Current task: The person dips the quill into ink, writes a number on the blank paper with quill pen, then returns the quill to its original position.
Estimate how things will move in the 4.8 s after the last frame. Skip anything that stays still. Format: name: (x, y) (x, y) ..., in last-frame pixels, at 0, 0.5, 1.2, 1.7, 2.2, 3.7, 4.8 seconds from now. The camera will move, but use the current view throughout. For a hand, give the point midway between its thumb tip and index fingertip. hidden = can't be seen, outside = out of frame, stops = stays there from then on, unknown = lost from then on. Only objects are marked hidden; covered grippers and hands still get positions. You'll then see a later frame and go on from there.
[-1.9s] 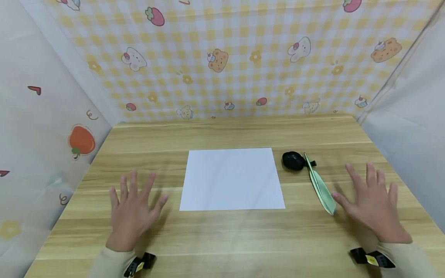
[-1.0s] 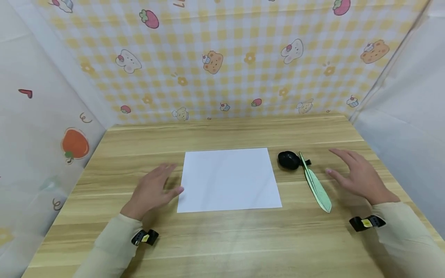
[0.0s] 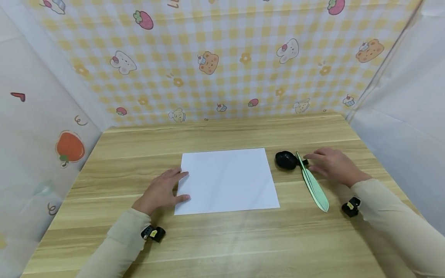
green quill pen: (312, 184) (312, 184) (313, 184) (312, 185) (312, 186) (316, 166) (364, 134)
right hand: (307, 164) (304, 166) (303, 168) (298, 168) (299, 168) (318, 146) (326, 137)

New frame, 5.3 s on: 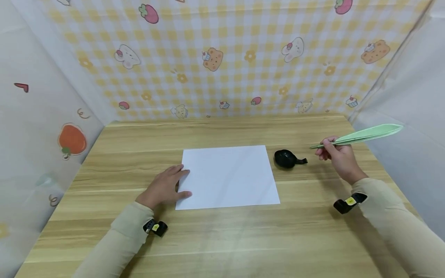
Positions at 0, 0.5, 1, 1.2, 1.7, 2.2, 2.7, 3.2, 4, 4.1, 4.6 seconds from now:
green quill pen: (359, 137) (347, 143) (335, 143) (332, 143) (322, 144) (318, 145) (319, 144) (324, 142) (311, 141) (308, 140) (287, 141)
right hand: (322, 143) (313, 147) (304, 150) (303, 150) (298, 152) (296, 154) (296, 153) (298, 150) (284, 149) (281, 148) (262, 149)

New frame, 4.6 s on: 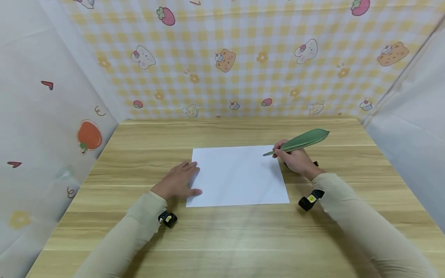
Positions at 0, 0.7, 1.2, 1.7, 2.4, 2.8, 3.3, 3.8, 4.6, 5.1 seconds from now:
green quill pen: (298, 143) (270, 142) (256, 141) (253, 141) (251, 145) (252, 147) (251, 153) (253, 162) (266, 165) (266, 157)
right hand: (273, 150) (250, 150) (240, 149) (238, 148) (236, 152) (235, 155) (233, 163) (233, 172) (247, 178) (246, 168)

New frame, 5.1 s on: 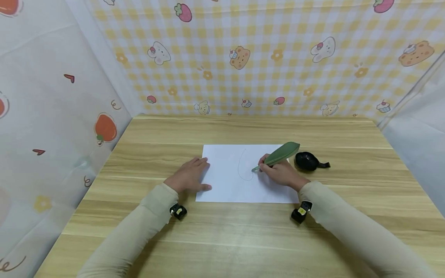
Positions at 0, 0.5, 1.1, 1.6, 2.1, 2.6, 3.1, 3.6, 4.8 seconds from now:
green quill pen: (277, 156) (268, 152) (263, 154) (262, 156) (264, 155) (273, 149) (293, 147) (314, 151) (335, 179)
right hand: (257, 166) (248, 162) (244, 164) (243, 166) (244, 165) (251, 156) (270, 150) (294, 149) (323, 164)

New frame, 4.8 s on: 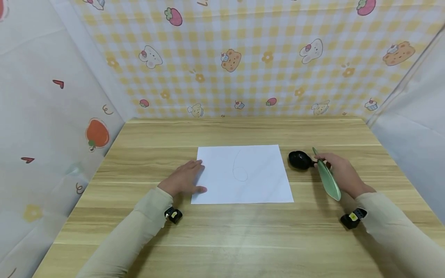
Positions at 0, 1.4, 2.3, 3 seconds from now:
green quill pen: (327, 177) (319, 188) stops
right hand: (315, 162) (316, 173) stops

